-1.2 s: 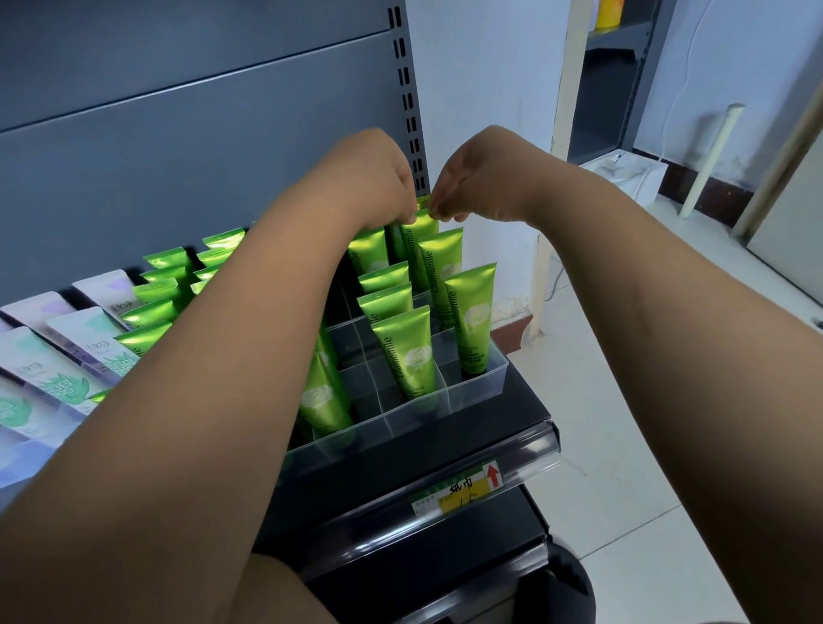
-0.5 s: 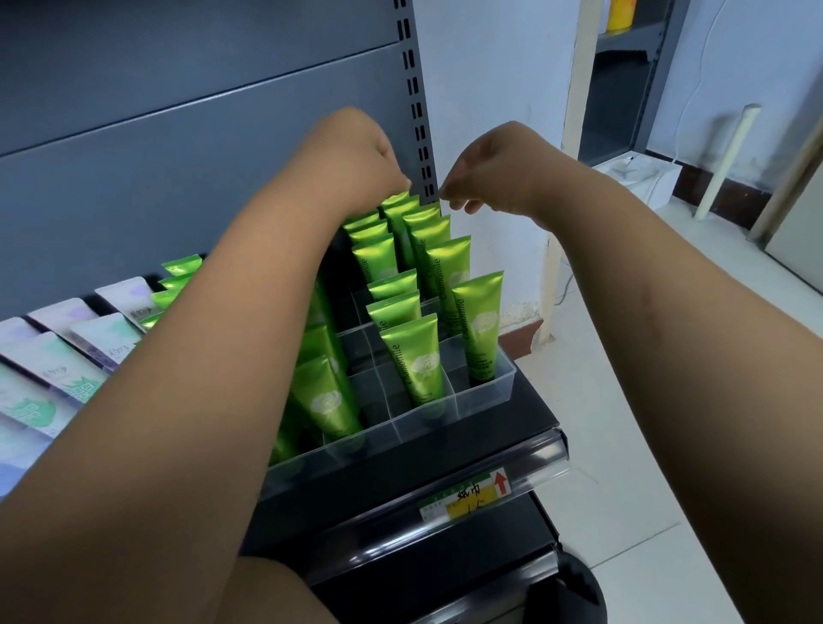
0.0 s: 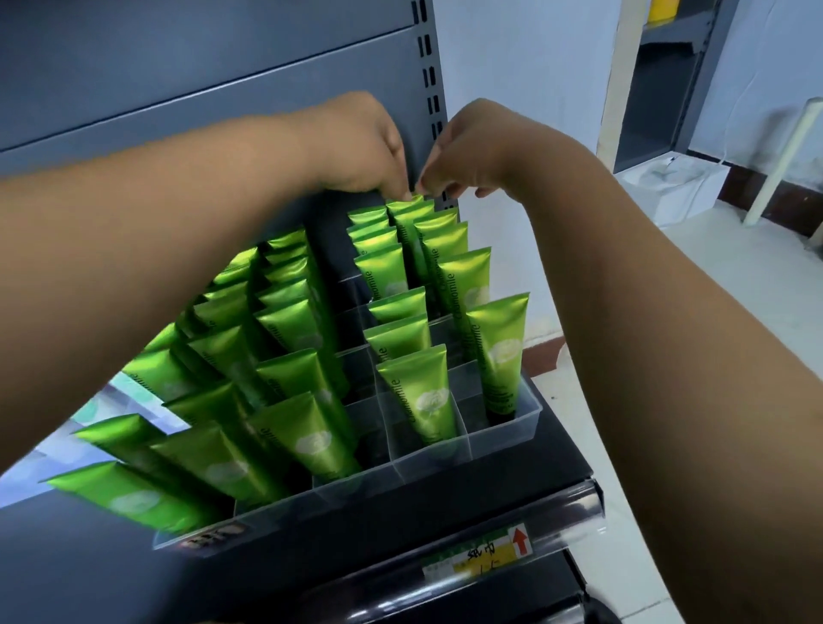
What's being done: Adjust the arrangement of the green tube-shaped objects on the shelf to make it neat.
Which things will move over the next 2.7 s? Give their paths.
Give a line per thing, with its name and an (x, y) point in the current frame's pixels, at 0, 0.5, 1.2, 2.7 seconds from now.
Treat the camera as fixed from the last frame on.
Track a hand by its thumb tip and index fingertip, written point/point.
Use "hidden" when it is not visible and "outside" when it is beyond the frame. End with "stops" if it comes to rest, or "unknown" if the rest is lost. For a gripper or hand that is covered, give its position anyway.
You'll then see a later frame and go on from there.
green cosmetic tube: (404, 211) (412, 212) (416, 216) (424, 200)
left hand: (406, 198)/(403, 186) (412, 211)/(407, 201) (427, 203)/(417, 198) (407, 187)/(411, 193)
right hand: (423, 190)/(434, 187) (434, 202)/(437, 200) (447, 198)/(453, 193) (445, 183)/(455, 193)

